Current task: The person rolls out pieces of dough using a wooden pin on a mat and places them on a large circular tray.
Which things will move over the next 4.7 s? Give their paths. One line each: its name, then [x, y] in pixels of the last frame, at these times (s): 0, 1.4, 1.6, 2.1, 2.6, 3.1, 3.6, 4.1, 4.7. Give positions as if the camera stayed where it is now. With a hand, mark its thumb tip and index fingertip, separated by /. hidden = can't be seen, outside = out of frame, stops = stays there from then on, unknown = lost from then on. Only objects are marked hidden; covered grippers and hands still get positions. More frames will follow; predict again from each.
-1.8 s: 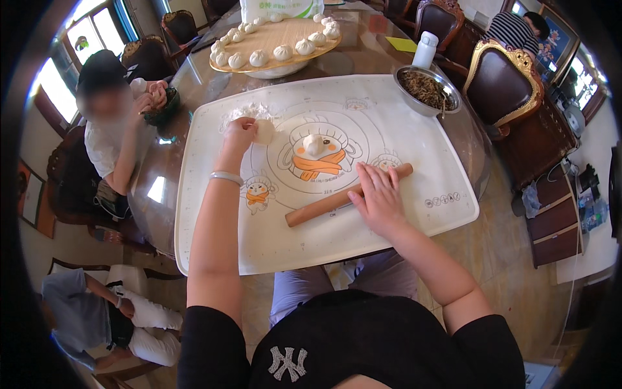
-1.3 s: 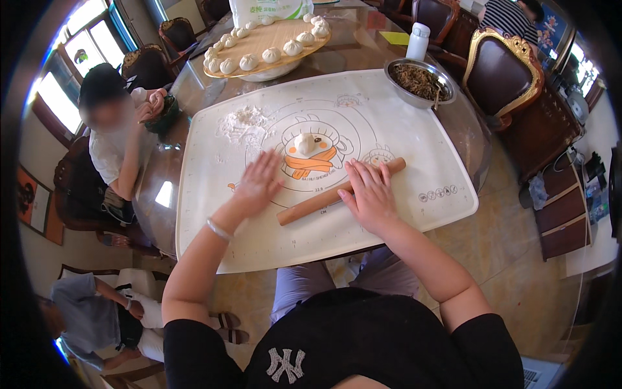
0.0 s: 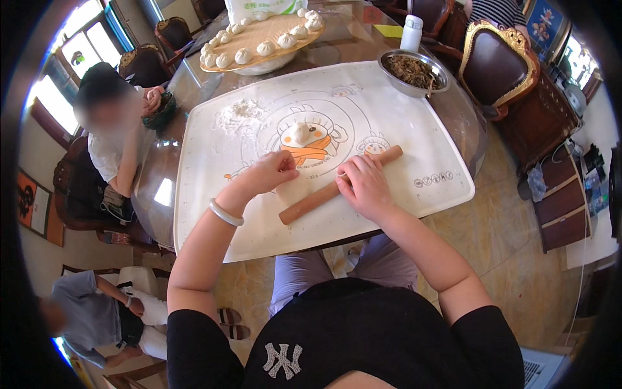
wooden rolling pin: [341, 185] [332, 172] [329, 165] [335, 178] [344, 191] [325, 156] [342, 189] [341, 189] [338, 184]
flat round dough wrapper: [288, 184] [303, 174] [303, 173] [303, 173] [305, 167] [303, 165] [294, 173] [305, 178] [304, 173]
left hand: [295, 174]/[290, 172] [308, 161]/[308, 159] [303, 159]/[301, 156] [308, 163]/[309, 157] [301, 153]/[301, 151] [298, 154]/[296, 151] [294, 158]/[294, 158] [304, 165]/[304, 159] [298, 158]/[298, 157]
right hand: [340, 179]/[343, 173] [315, 145]/[330, 119] [307, 134]/[323, 111] [320, 160]/[335, 131] [342, 193]/[354, 157] [305, 124]/[322, 102] [345, 188]/[354, 157] [341, 181]/[345, 151] [333, 172]/[345, 141]

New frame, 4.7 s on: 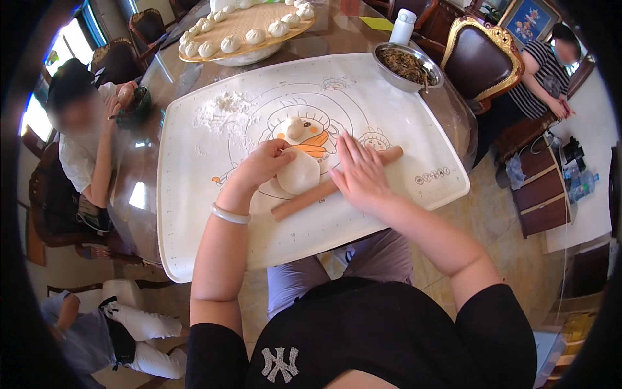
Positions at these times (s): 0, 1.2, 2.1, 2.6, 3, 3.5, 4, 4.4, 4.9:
wooden rolling pin: [337, 183] [329, 157] [324, 160] [330, 172] [329, 171] [331, 173] [332, 174] [334, 173] [341, 168]
flat round dough wrapper: [298, 172] [304, 162] [295, 162] [296, 165] [290, 164] [189, 122] [176, 133] [178, 138] [178, 128]
left hand: [293, 156]/[291, 154] [297, 152]/[295, 150] [290, 152]/[285, 151] [295, 155]/[293, 152] [292, 146]/[290, 148] [178, 113]/[181, 113] [169, 127]/[163, 121] [195, 130]/[182, 122] [300, 138]/[299, 116]
right hand: [332, 170]/[344, 137] [309, 123]/[323, 98] [305, 128]/[319, 103] [317, 154]/[329, 123] [327, 152]/[331, 130] [333, 153]/[338, 155] [334, 154]/[338, 156] [333, 153]/[338, 156] [339, 146]/[346, 151]

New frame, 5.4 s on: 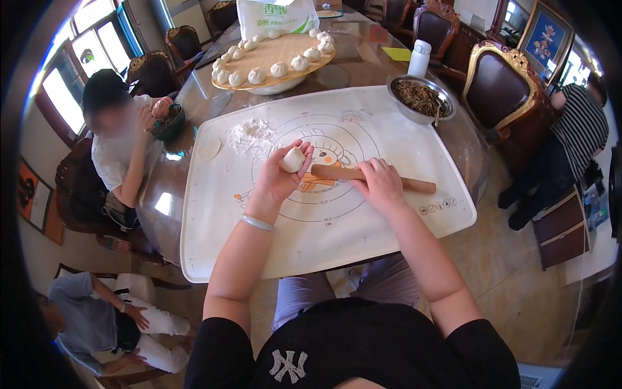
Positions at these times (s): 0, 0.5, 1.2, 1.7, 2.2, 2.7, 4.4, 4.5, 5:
wooden rolling pin: [372, 178] [372, 168] [376, 171] [378, 164] stops
lump of white dough: [293, 159] [252, 153] [268, 165] [264, 170] [310, 162] [315, 162] [307, 170] stops
left hand: [287, 145]/[299, 141] [268, 151]/[261, 140] [275, 174]/[265, 161] [282, 173]/[271, 168] [297, 151]/[306, 154] [301, 149]/[318, 160] [293, 157]/[306, 163] [293, 157]/[305, 162] [285, 156]/[304, 156]
right hand: [353, 179]/[361, 171] [316, 160]/[315, 151] [332, 165]/[332, 153] [339, 156]/[342, 148] [307, 174]/[305, 152] [306, 172]/[308, 153] [293, 167]/[302, 162] stops

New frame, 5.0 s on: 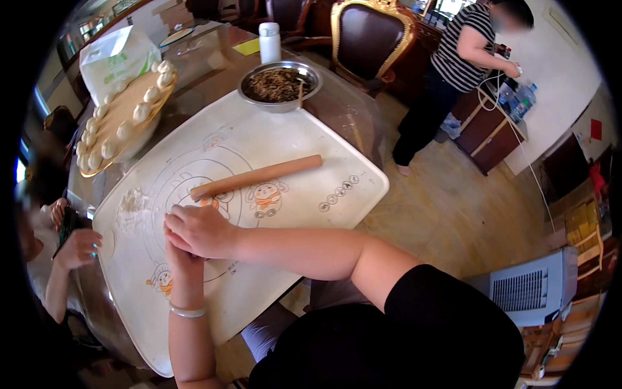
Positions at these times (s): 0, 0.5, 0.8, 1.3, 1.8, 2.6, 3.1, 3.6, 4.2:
left hand: [165, 219]/[182, 210] [181, 223]/[191, 218] [190, 223]/[197, 219] [175, 220]/[187, 213] [172, 222]/[185, 214] [165, 219]/[179, 208] [168, 219]/[182, 211] [166, 222]/[179, 213] [173, 220]/[182, 213]

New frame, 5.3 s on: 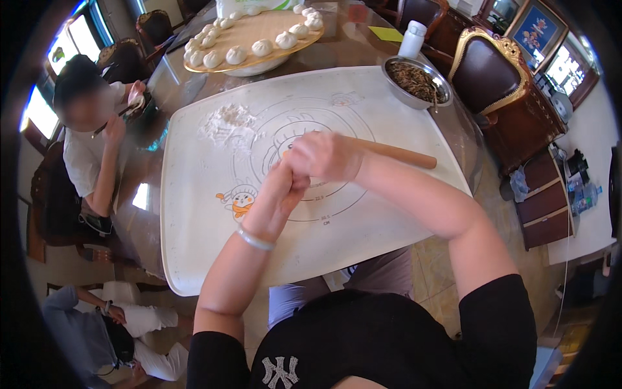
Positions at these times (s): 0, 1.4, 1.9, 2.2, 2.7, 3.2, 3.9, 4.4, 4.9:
lump of white dough: [294, 165] [245, 150] [254, 148] [273, 142] [293, 188] [305, 183] [293, 192] [303, 179] [294, 193]
small piece of white dough: hidden [276, 148] [283, 182] [299, 151] stops
left hand: [296, 153]/[298, 158] [245, 152]/[246, 142] [260, 155]/[256, 134] [268, 137]/[276, 128] [298, 138]/[333, 130] [292, 137]/[335, 128] [290, 143]/[330, 134] [284, 137]/[327, 128] [291, 141]/[334, 134]
right hand: [300, 158]/[302, 156] [274, 153]/[276, 146] [287, 183]/[280, 172] [302, 147]/[299, 134] [272, 210]/[253, 178] [280, 197]/[255, 166] [273, 218]/[249, 183] [279, 198]/[258, 164] [275, 219]/[250, 191]

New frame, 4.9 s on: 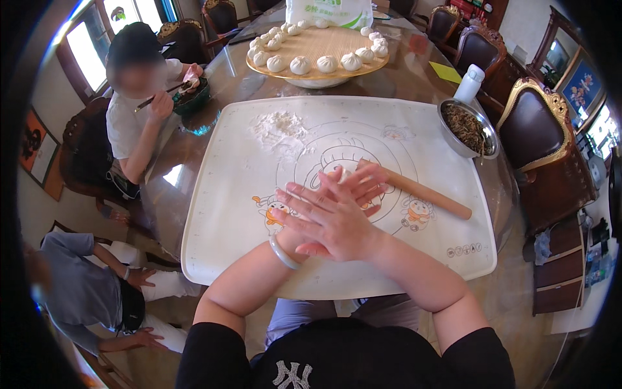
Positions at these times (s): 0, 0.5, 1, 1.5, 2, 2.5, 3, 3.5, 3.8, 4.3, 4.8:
lump of white dough: [328, 216] [348, 201] [333, 212] [345, 203] [332, 210] [345, 203] [335, 210] [345, 206] [340, 208] [333, 212] [347, 204]
right hand: [304, 237]/[286, 204] [318, 212]/[308, 175] [310, 228]/[292, 198] [315, 219]/[299, 187] [307, 233]/[286, 200] [315, 219]/[302, 181] [306, 236]/[289, 199] [313, 227]/[297, 186] [309, 229]/[293, 188] [309, 234]/[288, 200] [313, 225]/[298, 184]

